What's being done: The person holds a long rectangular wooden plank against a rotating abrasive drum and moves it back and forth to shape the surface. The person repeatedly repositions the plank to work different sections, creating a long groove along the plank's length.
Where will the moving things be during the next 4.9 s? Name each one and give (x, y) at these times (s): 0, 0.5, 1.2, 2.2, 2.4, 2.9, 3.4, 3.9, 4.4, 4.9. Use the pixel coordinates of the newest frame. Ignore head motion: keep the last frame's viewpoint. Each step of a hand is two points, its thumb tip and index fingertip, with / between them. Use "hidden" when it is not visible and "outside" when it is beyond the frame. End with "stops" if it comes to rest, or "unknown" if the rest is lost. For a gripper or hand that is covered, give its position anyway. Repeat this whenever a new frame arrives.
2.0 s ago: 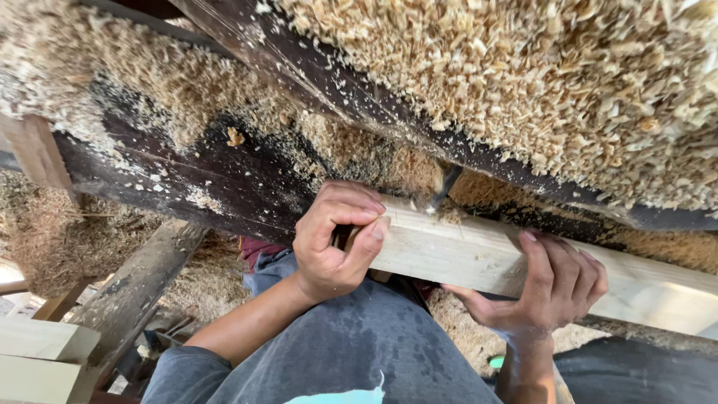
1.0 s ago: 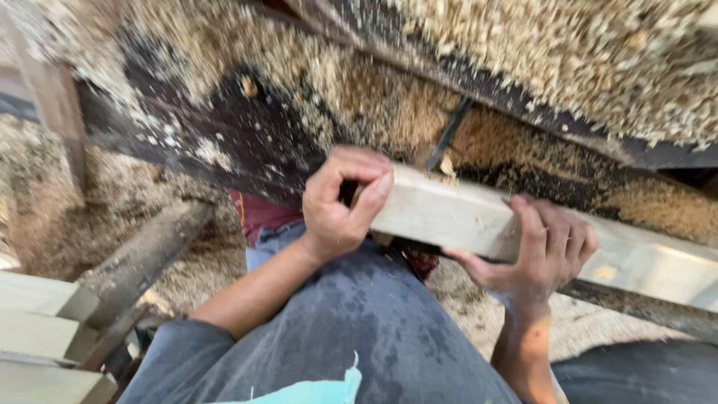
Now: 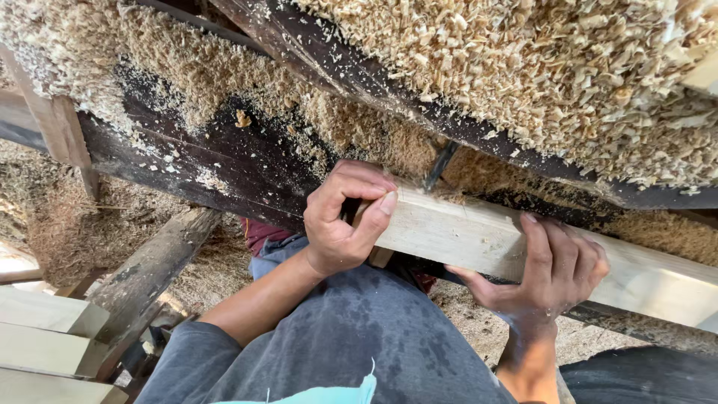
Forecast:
long pale wooden plank: (510, 246) (511, 255) (513, 253) (521, 249) (518, 264) (521, 250) (526, 251) (533, 247) (530, 254) (527, 258)
left hand: (388, 198)/(377, 195) (393, 198)/(386, 196) (395, 208)/(382, 205) (396, 200)/(388, 195) (395, 212)/(386, 208) (402, 208)/(392, 204) (407, 209)/(397, 202) (406, 200)/(396, 195) (403, 209)/(397, 204) (408, 198)/(400, 191)
right hand: (449, 265)/(521, 223) (452, 262)/(528, 222) (455, 265)/(524, 229) (460, 263)/(538, 222) (464, 264)/(535, 228) (463, 265)/(531, 229) (467, 265)/(537, 230) (472, 261)/(541, 228) (466, 260)/(537, 222) (468, 256)/(537, 220)

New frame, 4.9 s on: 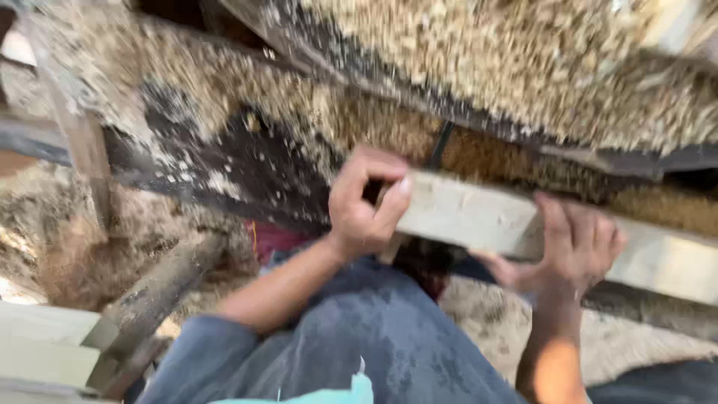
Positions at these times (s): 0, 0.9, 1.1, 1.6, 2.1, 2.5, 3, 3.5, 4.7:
long pale wooden plank: (525, 229) (512, 228) (517, 210) (513, 233) (512, 225) (514, 224) (518, 214) (498, 222) (490, 205)
left hand: (405, 173)/(397, 165) (394, 179)/(386, 173) (388, 183)/(384, 176) (396, 177)/(387, 171) (386, 186)/(378, 181) (389, 182)/(379, 176) (394, 169)/(385, 164) (376, 185)/(367, 178) (360, 157)/(351, 154)
right hand: (468, 237)/(534, 197) (458, 246)/(522, 203) (454, 241)/(522, 203) (455, 238)/(522, 193) (452, 249)/(519, 208) (457, 244)/(522, 205) (460, 239)/(530, 198) (440, 241)/(505, 200) (435, 223)/(498, 177)

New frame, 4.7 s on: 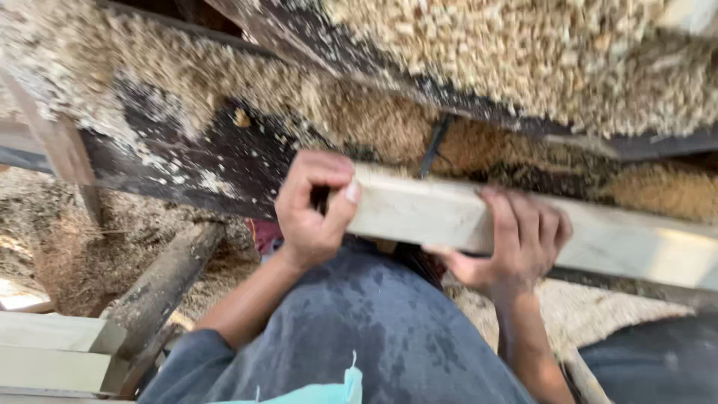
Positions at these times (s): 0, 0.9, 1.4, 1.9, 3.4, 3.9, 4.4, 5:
long pale wooden plank: (482, 220) (528, 235) (508, 227) (509, 214) (486, 215) (524, 235) (496, 301) (390, 231)
left hand: (353, 178)/(344, 175) (406, 191)/(398, 184) (381, 188)/(370, 181) (385, 172)/(373, 167) (347, 158)/(335, 163) (394, 176)/(382, 180) (317, 273)/(288, 227) (318, 275)/(285, 201)
right hand: (431, 237)/(491, 190) (475, 246)/(541, 214) (445, 246)/(513, 204) (448, 235)/(521, 192) (427, 242)/(498, 197) (461, 237)/(532, 195) (365, 314)/(397, 274) (475, 275)/(535, 243)

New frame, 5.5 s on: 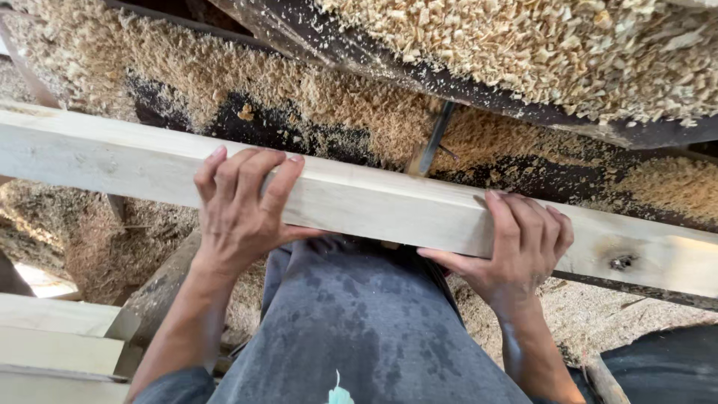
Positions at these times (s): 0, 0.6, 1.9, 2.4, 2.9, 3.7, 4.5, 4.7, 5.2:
long pale wooden plank: (376, 206) (338, 199) (354, 199) (359, 186) (364, 171) (359, 202) (365, 190) (367, 190) (366, 210)
left hand: (335, 233)/(296, 158) (248, 226)/(114, 142) (283, 221)/(238, 149) (282, 208)/(235, 138) (285, 188)/(218, 118) (294, 227)/(243, 158) (288, 213)/(242, 143) (289, 213)/(239, 146) (308, 235)/(251, 171)
right hand: (425, 251)/(495, 197) (509, 248)/(563, 191) (500, 218)/(521, 191) (503, 208)/(521, 180) (526, 198)/(546, 164) (524, 215)/(528, 196) (540, 211)/(537, 193) (542, 211)/(538, 194) (540, 221)/(542, 206)

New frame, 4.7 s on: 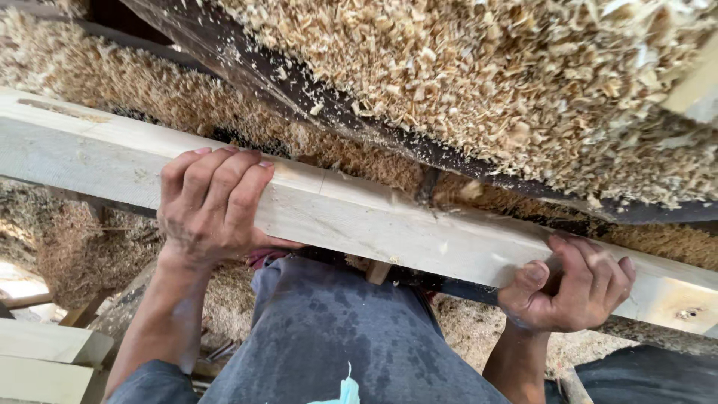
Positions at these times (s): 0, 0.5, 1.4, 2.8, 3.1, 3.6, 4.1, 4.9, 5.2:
long pale wooden plank: (381, 227) (378, 245) (378, 220) (383, 227) (380, 236) (385, 246) (388, 230) (387, 240) (394, 245)
left hand: (303, 242)/(261, 173) (319, 266)/(271, 199) (306, 240)/(271, 169) (320, 245)/(283, 175) (320, 245)/(279, 178) (320, 265)/(282, 191) (326, 245)/(291, 176) (338, 272)/(292, 193) (332, 263)/(296, 191)
right hand: (550, 267)/(546, 245) (547, 275)/(549, 256) (560, 266)/(558, 239) (562, 262)/(557, 241) (558, 268)/(555, 246) (565, 274)/(558, 253) (571, 260)/(562, 237) (575, 273)/(567, 252) (584, 273)/(576, 249)

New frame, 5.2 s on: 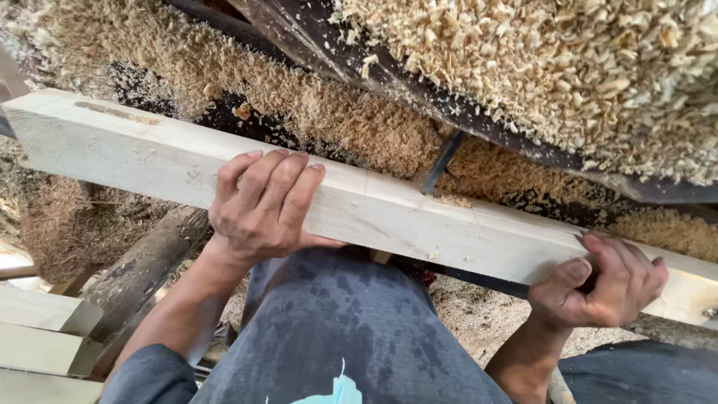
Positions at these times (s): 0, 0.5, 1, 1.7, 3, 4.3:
long pale wooden plank: (409, 224) (412, 208) (414, 235) (417, 224) (423, 240) (414, 240)
left hand: (348, 239)/(314, 164) (351, 224)/(319, 150) (360, 254)/(315, 173) (353, 239)/(324, 166) (361, 255)/(326, 179) (367, 267)/(331, 190)
right hand: (596, 259)/(588, 236) (602, 252)/(590, 232) (596, 268)/(585, 247) (597, 269)/(583, 250) (601, 268)/(592, 253) (439, 277)/(520, 238)

